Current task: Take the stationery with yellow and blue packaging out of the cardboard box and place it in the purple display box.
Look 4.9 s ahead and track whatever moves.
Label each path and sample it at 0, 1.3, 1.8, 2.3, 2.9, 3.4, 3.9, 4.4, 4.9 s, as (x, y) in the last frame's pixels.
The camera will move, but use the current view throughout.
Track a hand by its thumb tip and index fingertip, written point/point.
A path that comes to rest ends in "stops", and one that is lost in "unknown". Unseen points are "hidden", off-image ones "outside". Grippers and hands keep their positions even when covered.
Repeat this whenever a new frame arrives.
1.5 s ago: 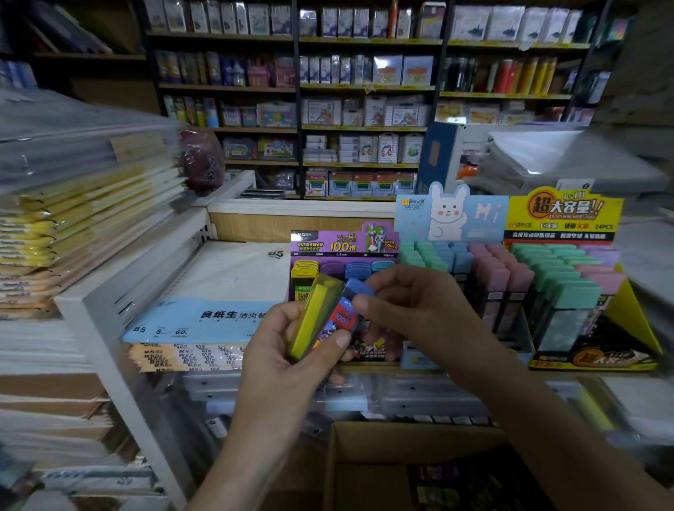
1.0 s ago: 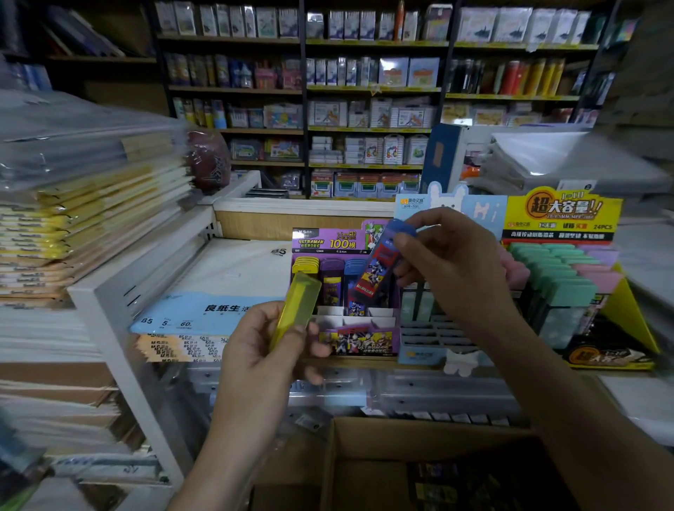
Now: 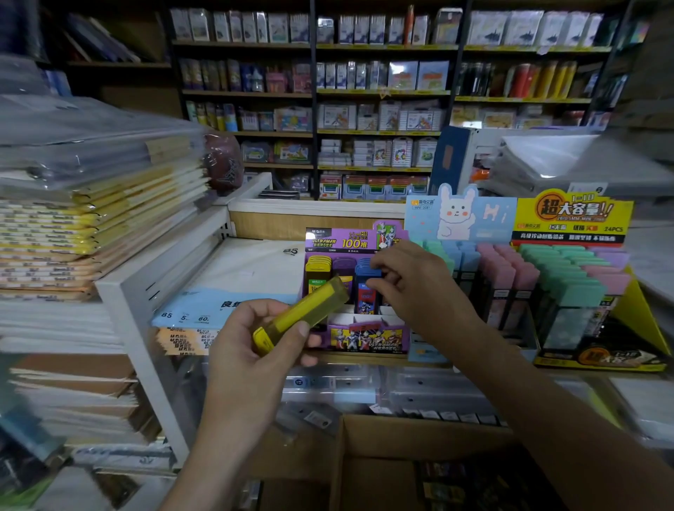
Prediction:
yellow pencil lead case: (301, 314) (309, 279) (313, 276) (317, 288) stops
left hand: (301, 328)/(291, 315) (297, 273)/(291, 266) (320, 264)/(314, 239) (324, 287)/(321, 254) (364, 299)/(366, 289) (465, 454)/(469, 439) outside/(468, 480) (492, 508)/(496, 476) outside/(494, 499)
right hand: (370, 280)/(372, 269) (454, 335)/(451, 330) (454, 334)/(450, 331) (453, 335)/(449, 332) (500, 346)/(493, 340) (539, 474)/(532, 475) outside outside outside

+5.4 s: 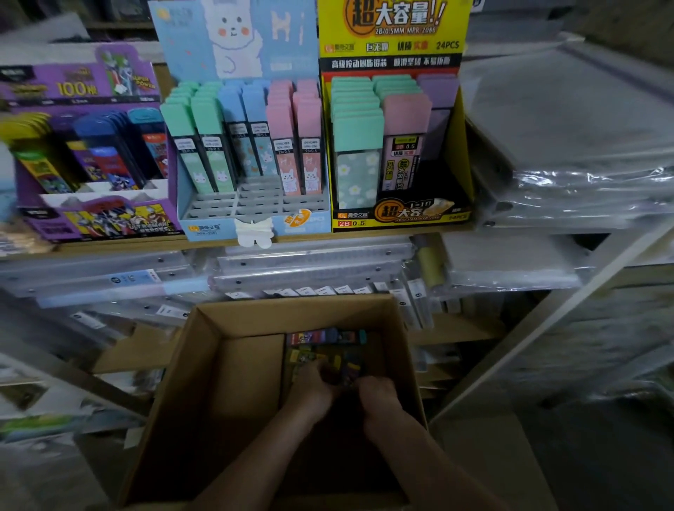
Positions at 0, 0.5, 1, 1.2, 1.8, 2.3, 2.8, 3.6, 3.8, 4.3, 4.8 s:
purple pencil lead case: hidden (345, 354) (295, 340) (263, 329) (95, 209) outside (41, 136) (67, 147) stops
teal pencil lead case: hidden (332, 361) (276, 352) (232, 339) outside outside outside outside outside outside (55, 112)
teal pencil lead case: hidden hidden (264, 336) (212, 324) outside outside outside outside outside outside outside
left hand: (353, 387)/(343, 373) (340, 360)/(337, 349) (282, 341)/(288, 326) (227, 322)/(238, 312) outside outside outside outside outside outside outside
right hand: (356, 387)/(351, 386) (339, 367)/(333, 358) (293, 342)/(295, 328) (258, 333)/(254, 318) (107, 210)/(86, 144) outside (42, 104)/(21, 80) (19, 89)/(10, 76) outside outside (105, 67)/(116, 53)

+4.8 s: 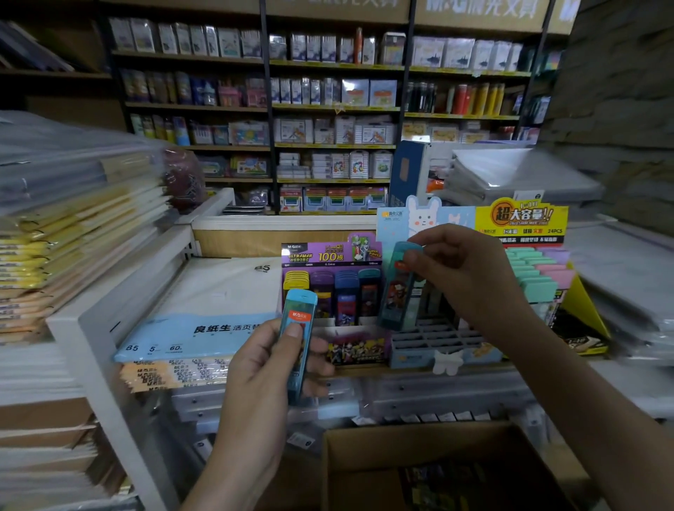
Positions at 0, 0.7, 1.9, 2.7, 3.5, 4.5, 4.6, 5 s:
teal pencil lead case: (399, 286) (378, 282) (386, 297) hidden hidden hidden hidden hidden
teal pencil lead case: (297, 343) (321, 340) (375, 256) (373, 287) (370, 292) stops
left hand: (294, 327)/(312, 317) (320, 325)/(337, 317) (378, 252)/(376, 239) (378, 293)/(378, 257) (429, 321)/(430, 312) (436, 506)/(430, 483) outside/(432, 495) (436, 507)/(421, 476)
right hand: (408, 257)/(412, 248) (383, 263)/(378, 253) (506, 275)/(502, 267) (505, 276)/(501, 269) (549, 292)/(542, 296) (461, 503)/(446, 453) (462, 504)/(447, 459) outside/(454, 475)

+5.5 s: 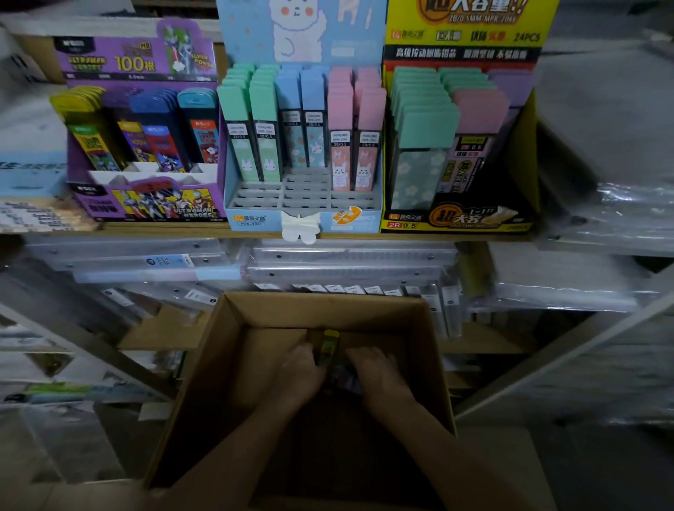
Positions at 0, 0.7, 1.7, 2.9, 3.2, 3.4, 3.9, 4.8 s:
blue pencil lead case: hidden hidden hidden (356, 359) (353, 356) (338, 349) (301, 314) (153, 174)
yellow pencil lead case: (327, 350) (330, 352) (336, 340) (340, 370) (333, 359) (316, 348) (251, 325) outside
teal pencil lead case: hidden (361, 360) (372, 344) (351, 341) (345, 328) (331, 308) (235, 254) outside
left hand: (331, 356)/(320, 356) (337, 363)/(323, 355) (327, 349)/(330, 343) (343, 359)/(341, 358) (337, 348)/(337, 349) (330, 333)/(336, 328) (257, 298)/(264, 279) outside/(59, 197)
right hand: (349, 380)/(346, 358) (345, 383)/(356, 381) (357, 360)/(372, 360) (346, 364)/(348, 363) (344, 358)/(336, 347) (329, 346)/(317, 335) (290, 311)/(292, 283) (145, 119)/(158, 141)

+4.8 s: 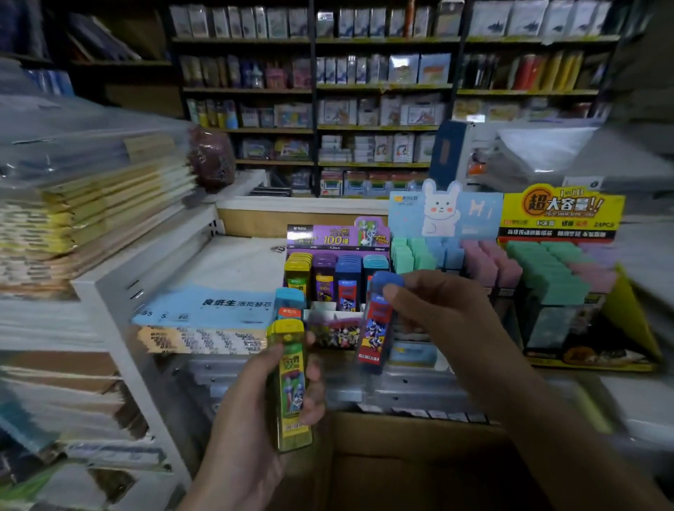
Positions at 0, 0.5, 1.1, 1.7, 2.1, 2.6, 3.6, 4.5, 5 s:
blue pencil lead case: (378, 321) (380, 274) (358, 283) (346, 292) (349, 292) stops
yellow pencil lead case: (291, 385) (256, 345) (288, 334) (312, 339) (311, 337) (305, 329) (289, 260) (291, 278) (291, 278)
teal pencil lead case: (289, 314) (257, 291) (279, 287) (295, 291) (295, 291) (291, 282) (237, 304) (253, 300) (344, 278)
yellow pencil lead case: hidden (239, 310) hidden hidden hidden (276, 297) (221, 336) (232, 337) (278, 343)
left hand: (295, 345)/(319, 337) (259, 314)/(288, 314) (284, 304)/(308, 300) (306, 307)/(326, 305) (306, 305)/(329, 303) (299, 298)/(323, 292) (235, 302)/(253, 301) (242, 297)/(265, 291) (290, 309)/(312, 309)
right hand: (391, 289)/(386, 300) (362, 241)/(368, 226) (348, 257)/(350, 241) (344, 279)/(350, 266) (345, 283)/(353, 273) (316, 283)/(319, 269) (300, 234)/(300, 221) (296, 251)/(295, 245) (360, 239)/(357, 235)

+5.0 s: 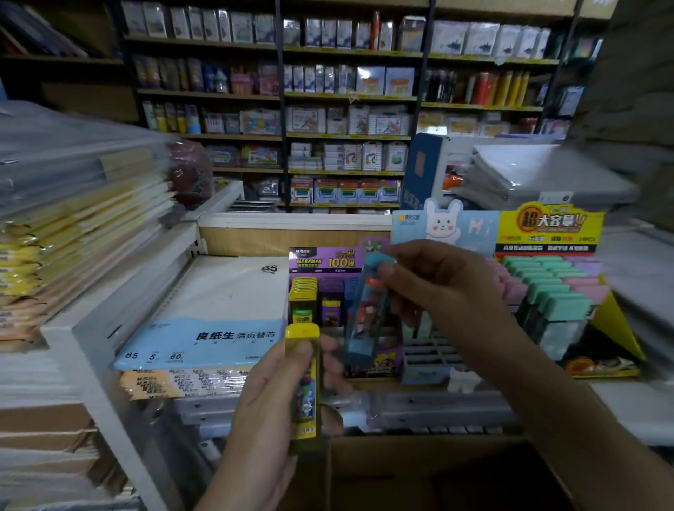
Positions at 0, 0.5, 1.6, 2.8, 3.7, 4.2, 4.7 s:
teal pencil lead case: (369, 309) (411, 276) (396, 293) (391, 315) stops
yellow pencil lead case: (303, 387) (293, 371) (291, 368) (288, 325) (296, 310) (312, 313) (333, 292)
left hand: (316, 348)/(335, 344) (300, 344)/(309, 332) (299, 345)/(302, 327) (287, 334)/(263, 320) (283, 291)/(288, 276) (315, 280)/(304, 249) (312, 310)/(307, 297)
right hand: (387, 268)/(380, 263) (418, 249)/(418, 243) (406, 258)/(399, 252) (436, 281)/(431, 275) (436, 287)/(429, 281) (386, 269)/(380, 254) (366, 259)/(363, 259)

